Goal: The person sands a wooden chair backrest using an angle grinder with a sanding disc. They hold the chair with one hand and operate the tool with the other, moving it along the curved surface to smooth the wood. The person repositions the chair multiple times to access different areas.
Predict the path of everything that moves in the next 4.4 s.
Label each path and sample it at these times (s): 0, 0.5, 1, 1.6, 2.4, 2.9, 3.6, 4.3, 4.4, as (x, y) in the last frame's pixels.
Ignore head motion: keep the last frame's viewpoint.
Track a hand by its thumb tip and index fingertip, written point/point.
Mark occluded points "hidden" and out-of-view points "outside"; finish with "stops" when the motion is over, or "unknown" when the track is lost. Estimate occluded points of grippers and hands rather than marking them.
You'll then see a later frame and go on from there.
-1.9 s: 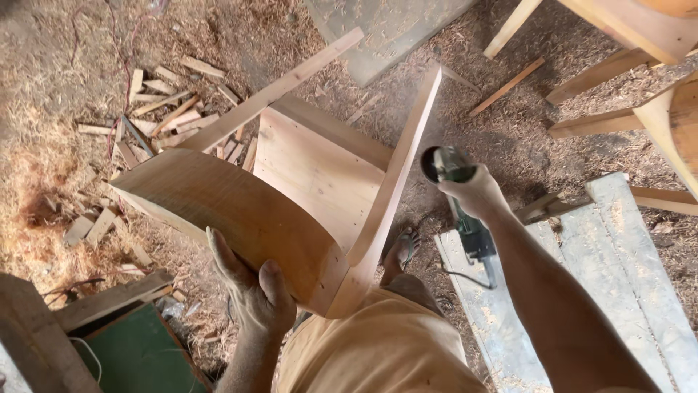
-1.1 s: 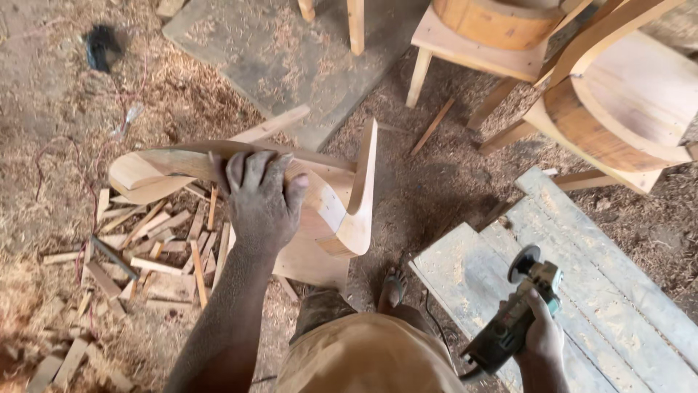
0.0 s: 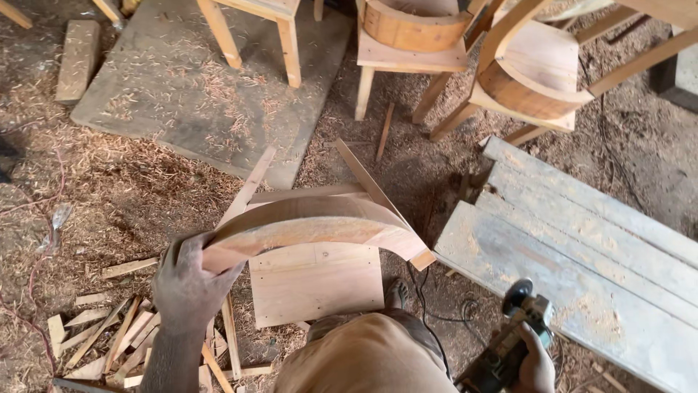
wooden chair with curved backrest: (316, 242) (327, 242) (332, 239) (318, 246) (315, 239) stops
green angle grinder with sanding disc: (509, 338) (505, 315) (478, 234) (431, 236) (416, 245) (419, 238) (414, 239) stops
left hand: (245, 256)/(207, 235) (247, 275)/(203, 244) (313, 238)/(218, 268) (270, 251)/(246, 269) (269, 251)/(249, 267) (269, 250)/(242, 271) (271, 250)/(245, 274) (272, 263)/(250, 289) (273, 266)/(250, 282)
right hand: (524, 326)/(514, 319) (518, 300)/(509, 296) (478, 219)/(468, 217) (429, 231)/(411, 231) (417, 252)/(393, 243) (413, 236)/(400, 237) (407, 237)/(393, 236) (416, 242)/(393, 237) (406, 235)/(392, 234)

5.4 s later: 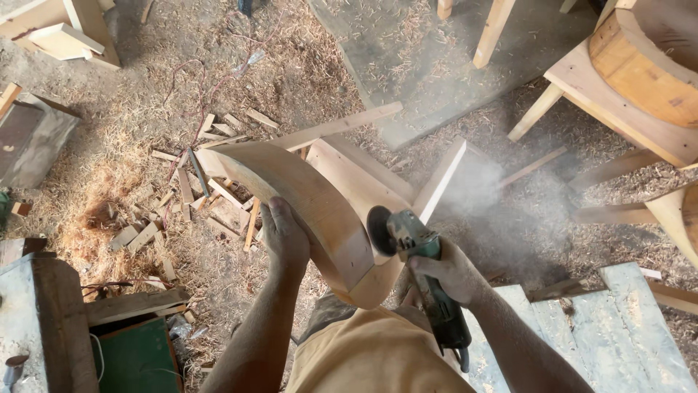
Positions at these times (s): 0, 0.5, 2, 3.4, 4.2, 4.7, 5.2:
wooden chair with curved backrest: (333, 200) (333, 205) (328, 208) (330, 218) (321, 220) (319, 223) (324, 225)
green angle grinder with sanding disc: (425, 273) (418, 271) (404, 273) (405, 259) (398, 257) (404, 249) (383, 269)
left hand: (270, 198)/(265, 196) (273, 203)/(271, 198) (273, 228)/(292, 219) (274, 256)/(305, 239) (275, 261)/(314, 240) (278, 267)/(315, 243) (285, 276)/(319, 253)
right hand: (409, 263)/(407, 251) (400, 274)/(398, 248) (394, 286)/(388, 253) (395, 268)/(390, 247) (386, 266)/(384, 249) (390, 256)/(388, 240) (374, 285)/(372, 259)

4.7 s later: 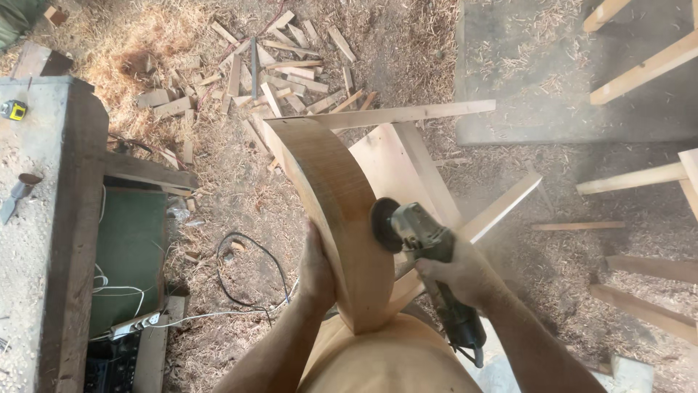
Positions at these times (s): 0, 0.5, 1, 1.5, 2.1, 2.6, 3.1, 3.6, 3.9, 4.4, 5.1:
wooden chair with curved backrest: (365, 199) (367, 202) (365, 212) (366, 206) (364, 221) (353, 213) (356, 210) (362, 226) (355, 226) (358, 225) (360, 236)
green angle grinder with sanding disc: (436, 267) (410, 279) (436, 267) (402, 274) (437, 260) (419, 263) (411, 258) (431, 250) (423, 255) (426, 249) (406, 243)
left hand: (307, 224)/(350, 216) (308, 234)/(347, 225) (302, 241)/(341, 235) (309, 244)/(343, 241) (308, 251)/(343, 249) (309, 253)/(342, 249) (309, 256)/(342, 252) (310, 259)/(343, 256) (314, 259)/(348, 257) (317, 262)/(349, 259) (322, 266)/(354, 263)
right hand: (420, 268)/(422, 249) (397, 292)/(402, 262) (420, 262)/(423, 249) (387, 288)/(390, 259) (416, 253)/(419, 243) (400, 264)/(406, 242) (395, 262)/(401, 237) (410, 241)/(416, 232) (402, 249)/(405, 233) (405, 243)/(410, 232) (384, 245)/(386, 229)

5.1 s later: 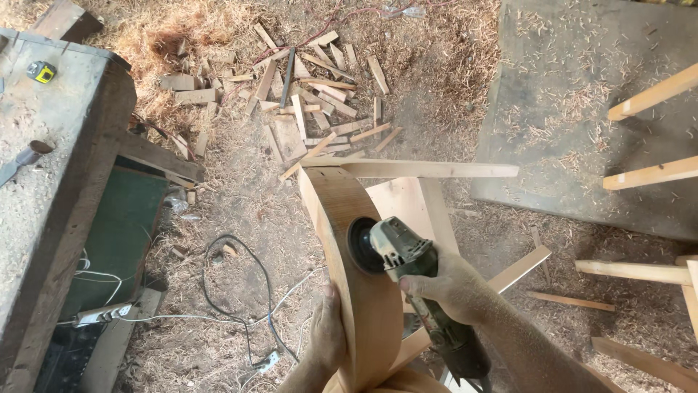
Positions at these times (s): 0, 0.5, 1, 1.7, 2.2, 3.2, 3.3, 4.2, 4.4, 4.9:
wooden chair with curved backrest: (371, 262) (377, 260) (377, 265) (373, 271) (374, 269) (378, 269) (377, 266) (399, 192) (401, 183) (388, 187)
green angle grinder with sanding disc: (423, 286) (446, 284) (431, 278) (423, 279) (430, 274) (434, 266) (443, 263) (533, 368) (530, 377) (520, 378)
left hand: (327, 286)/(358, 287) (325, 293)/(359, 294) (327, 296)/(361, 300) (352, 299)/(341, 278) (351, 304)/(345, 281) (353, 311)/(344, 287) (356, 314)/(342, 285) (384, 122)/(380, 71) (398, 112)/(391, 62) (397, 116)/(387, 99)
right hand: (401, 284)/(403, 266) (427, 271)/(427, 262) (406, 272)/(410, 260) (402, 273)/(404, 260) (407, 269)/(411, 258) (410, 254)/(413, 248) (420, 246)/(425, 245) (530, 354)/(524, 357) (529, 364)/(523, 367) (518, 376)/(517, 379)

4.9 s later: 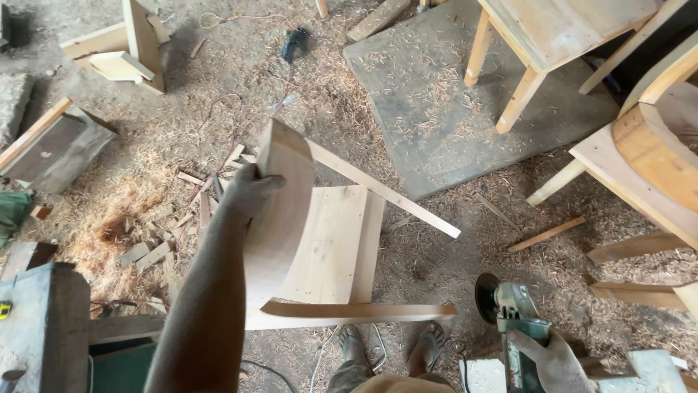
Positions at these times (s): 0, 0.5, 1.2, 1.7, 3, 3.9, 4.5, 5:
wooden chair with curved backrest: (311, 235) (313, 268) (287, 307) (284, 303) (280, 352) (278, 363) (283, 342) (279, 351)
green angle grinder with sanding disc: (518, 333) (497, 330) (381, 339) (423, 311) (328, 374) (310, 380) (358, 360) (330, 364)
left hand: (284, 181)/(275, 173) (288, 238)/(278, 236) (250, 348)/(238, 289) (238, 377)/(225, 322) outside/(234, 351) outside/(235, 349) outside/(227, 350) outside/(233, 351)
right hand: (512, 331)/(519, 336) (493, 332)/(500, 327) (371, 337)/(376, 311) (399, 348)/(437, 310) (306, 385)/(321, 340) outside/(305, 347) (335, 353)/(343, 333) (309, 372)/(323, 336)

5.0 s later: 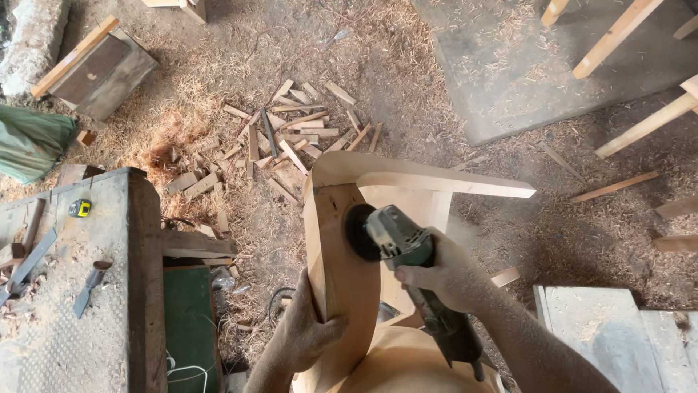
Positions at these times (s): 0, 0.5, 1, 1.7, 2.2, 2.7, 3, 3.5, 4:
wooden chair with curved backrest: (365, 262) (365, 270) (367, 261) (368, 265) (365, 263) (355, 280) (356, 276) (368, 271) (387, 245)
green angle grinder with sanding disc: (417, 273) (409, 280) (427, 271) (417, 275) (451, 281) (393, 288) (405, 280) (457, 274) (490, 220)
left hand: (341, 321)/(321, 263) (342, 321)/(316, 266) (337, 325)/(317, 268) (346, 333)/(327, 275) (334, 331)/(317, 270) (325, 318)/(314, 267) (328, 322)/(315, 266) (339, 313)/(320, 269) (356, 277)/(314, 257)
right hand: (399, 276)/(405, 251) (393, 284)/(401, 256) (411, 266)/(416, 248) (393, 271)/(401, 249) (433, 264)/(433, 255) (376, 301)/(379, 267) (385, 289)/(389, 263) (441, 264)/(440, 251) (480, 217)/(473, 209)

